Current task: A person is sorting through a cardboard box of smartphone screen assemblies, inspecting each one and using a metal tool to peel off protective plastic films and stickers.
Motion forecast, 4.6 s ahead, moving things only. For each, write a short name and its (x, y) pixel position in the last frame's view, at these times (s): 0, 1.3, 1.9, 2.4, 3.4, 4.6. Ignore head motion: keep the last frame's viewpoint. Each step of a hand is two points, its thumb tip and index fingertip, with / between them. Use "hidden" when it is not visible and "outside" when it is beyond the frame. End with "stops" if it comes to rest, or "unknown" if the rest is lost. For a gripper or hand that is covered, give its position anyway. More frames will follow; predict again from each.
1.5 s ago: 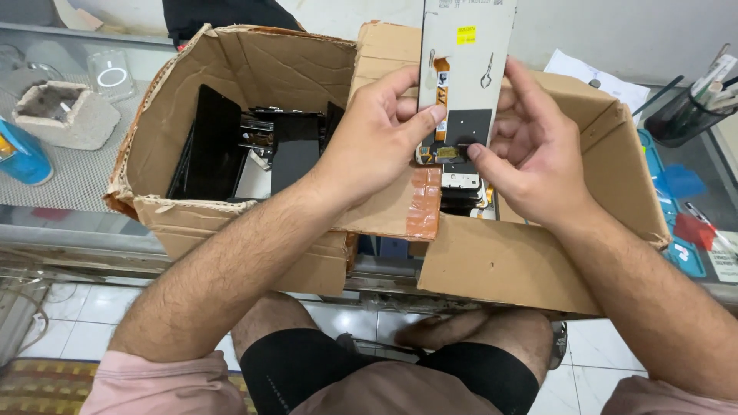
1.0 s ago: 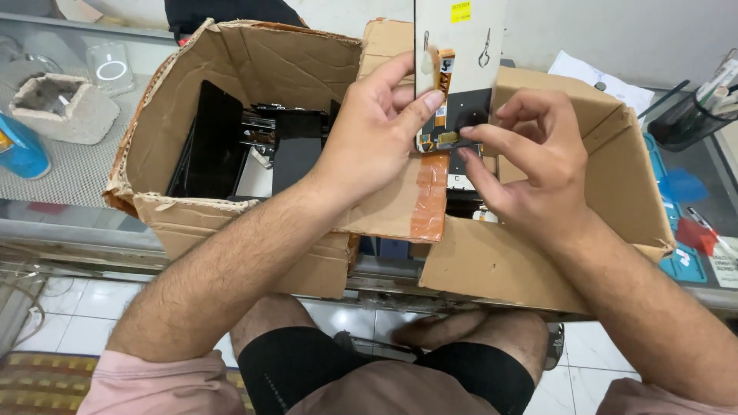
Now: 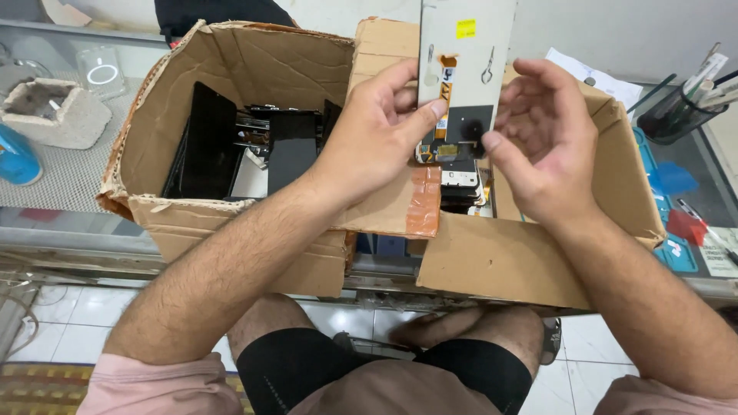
phone screen assembly with yellow sticker: (464, 69) (494, 185) stops
phone screen assembly with QR label and blue-orange cable: (210, 138) (210, 138) (210, 138) (220, 171) (432, 121) (514, 41)
left hand: (446, 105)/(457, 67) (452, 139)/(457, 110) (308, 43)/(321, 35) (230, 133)/(215, 93) (373, 55)/(375, 63) (468, 86)/(494, 71)
right hand: (489, 130)/(517, 67) (519, 204)/(510, 205) (535, 192)/(524, 162) (532, 259)/(534, 218) (550, 125)/(527, 84) (521, 124)/(558, 76)

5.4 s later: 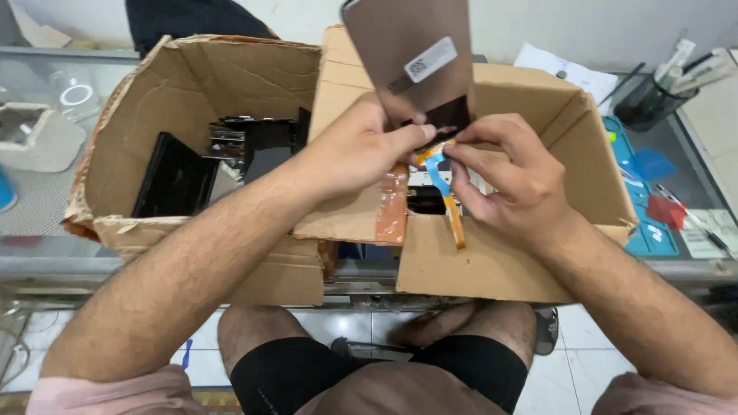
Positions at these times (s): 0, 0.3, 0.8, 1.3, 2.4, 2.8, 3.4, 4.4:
phone screen assembly with QR label and blue-orange cable: (415, 58) (370, 54) (353, 36) (368, 50) (388, 57) (379, 55) (387, 59) (392, 61)
silver metal tweezers: hidden hidden (602, 153) hidden (493, 198) (479, 208) (463, 215) (460, 218)
left hand: (435, 130)/(430, 152) (426, 122)/(414, 149) (421, 104)/(424, 131) (428, 120)/(410, 153) (432, 134)/(419, 148) (437, 138)/(425, 137) (419, 148)/(398, 147) (428, 155)/(421, 136)
right hand: (453, 155)/(447, 148) (610, 119)/(605, 107) (620, 164)/(619, 153) (649, 144)/(650, 136) (451, 172)/(453, 163) (446, 176)/(447, 170) (435, 186)/(437, 180) (432, 186)/(435, 191)

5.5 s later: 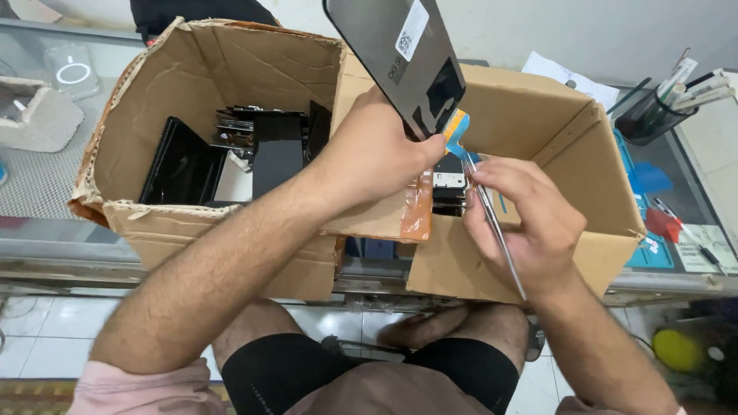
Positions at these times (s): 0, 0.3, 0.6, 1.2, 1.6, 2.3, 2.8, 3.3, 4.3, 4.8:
phone screen assembly with QR label and blue-orange cable: (398, 48) (387, 85) (365, 84) (359, 85) (363, 85) (359, 85) stops
silver metal tweezers: (496, 228) (491, 236) (478, 234) (474, 242) (468, 242) (469, 245) (470, 245) (476, 247) (479, 246) (466, 247)
left hand: (442, 134)/(433, 128) (438, 155)/(440, 172) (434, 155)/(431, 177) (428, 150)/(425, 163) (429, 153)/(426, 162) (424, 155)/(428, 168) (424, 154)/(427, 173) (423, 155)/(426, 165) (427, 159)/(430, 179) (425, 168)/(428, 183)
right hand: (467, 185)/(473, 178) (462, 187)/(475, 188) (444, 186)/(455, 189) (435, 193)/(443, 198) (436, 194)/(439, 202) (435, 195)/(440, 204) (437, 195)/(441, 203) (438, 197)/(446, 204) (435, 196)/(445, 202) (437, 196)/(440, 209)

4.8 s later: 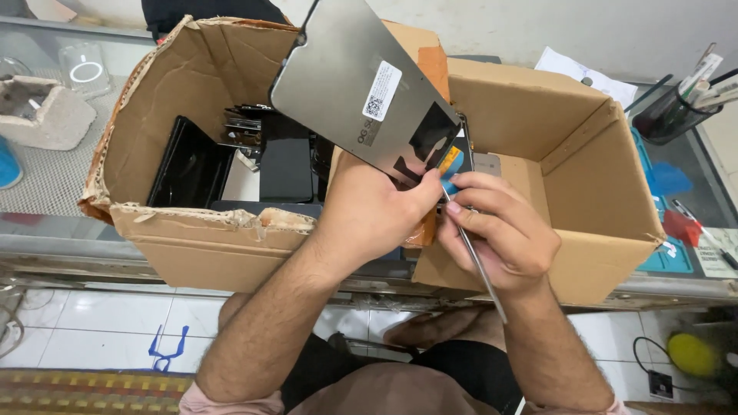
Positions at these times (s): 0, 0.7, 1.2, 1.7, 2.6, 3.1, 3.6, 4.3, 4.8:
phone screen assembly with QR label and blue-orange cable: (363, 88) (336, 103) (327, 99) (315, 112) (337, 107) (346, 123) (341, 112) (346, 108) (346, 105)
silver metal tweezers: (474, 254) (505, 259) (587, 239) (497, 220) (496, 222) (496, 224) (503, 224) stops
left hand: (432, 172)/(435, 187) (436, 170)/(430, 178) (427, 168)/(417, 169) (431, 166)/(428, 163) (444, 169)/(442, 174) (446, 167)/(452, 161) (443, 167)/(445, 171) (446, 167)/(441, 184) (446, 168)/(449, 173)
right hand: (444, 201)/(448, 215) (466, 209)/(477, 207) (531, 187)/(529, 180) (469, 171)/(477, 171) (455, 172)/(465, 174) stops

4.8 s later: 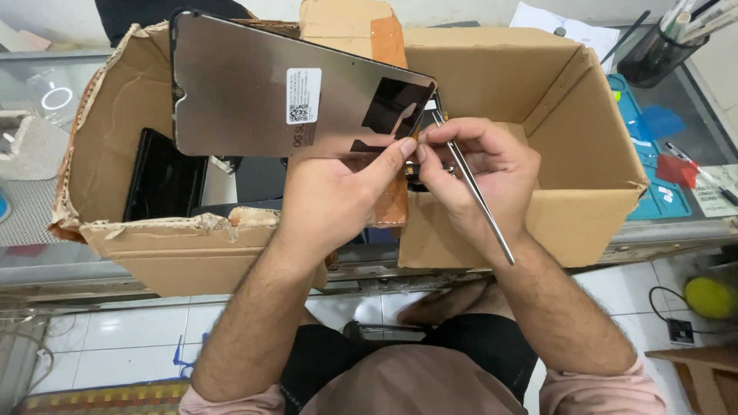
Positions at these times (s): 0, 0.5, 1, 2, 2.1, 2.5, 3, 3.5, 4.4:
phone screen assembly with QR label and blue-orange cable: (294, 92) (300, 90) (281, 113) (303, 111) (295, 113) (306, 114) (305, 113) (313, 111) (319, 105)
silver metal tweezers: (474, 188) (475, 187) (515, 201) outside (723, 90) stops
dark slim metal tweezers: (624, 37) (624, 37) (624, 37) (624, 37) (624, 37) (624, 37) (618, 44) (623, 47) (701, 32)
left hand: (406, 142)/(414, 148) (408, 145)/(414, 149) (400, 145)/(391, 148) (360, 141)/(362, 161) (353, 142)/(354, 162) (350, 145)/(352, 157) (361, 135)/(361, 165) (371, 133)/(365, 165) (388, 132)/(384, 156)
right hand: (418, 148)/(431, 141) (417, 150)/(430, 145) (444, 156)/(458, 144) (639, 110)/(646, 98) (633, 108)/(636, 90) (610, 73)/(624, 64) (597, 65)/(595, 69) (599, 64)/(602, 67) (662, 40)/(653, 35)

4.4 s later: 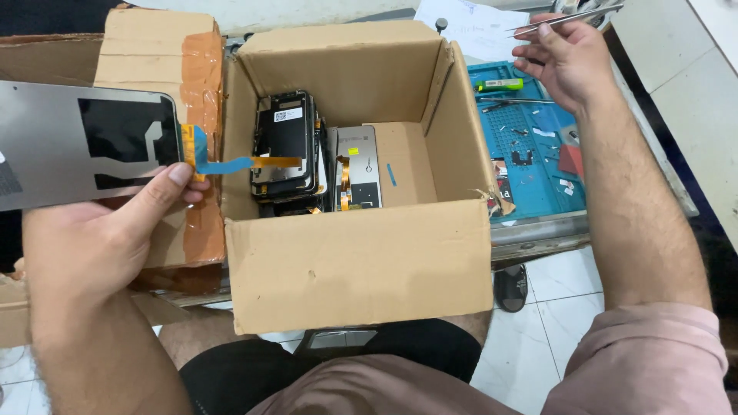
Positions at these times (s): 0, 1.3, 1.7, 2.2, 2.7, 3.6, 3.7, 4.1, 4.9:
phone screen assembly with QR label and blue-orange cable: (63, 144) (74, 155) (68, 154) (71, 155) (83, 156) (33, 124) (39, 128) stops
dark slim metal tweezers: (565, 20) (517, 29) stops
flat rounded metal pry tool: hidden hidden hidden hidden (505, 44) (237, 231) (211, 236) (236, 232) (231, 239)
left hand: (184, 162)/(193, 187) (179, 172)/(195, 190) (183, 167)/(190, 191) (178, 169)/(195, 196) (182, 170)/(192, 191) (189, 171)/(208, 185) (184, 174)/(199, 182) (176, 171)/(201, 175) (192, 176)/(206, 183)
right hand: (540, 27)/(532, 22) (496, 55)/(528, 78) (448, 88)/(457, 95) (449, 81)/(454, 84) (507, 39)/(510, 42) (200, 209)/(211, 206) (179, 231)/(200, 214) (221, 222)/(226, 211) (225, 221)/(227, 217)

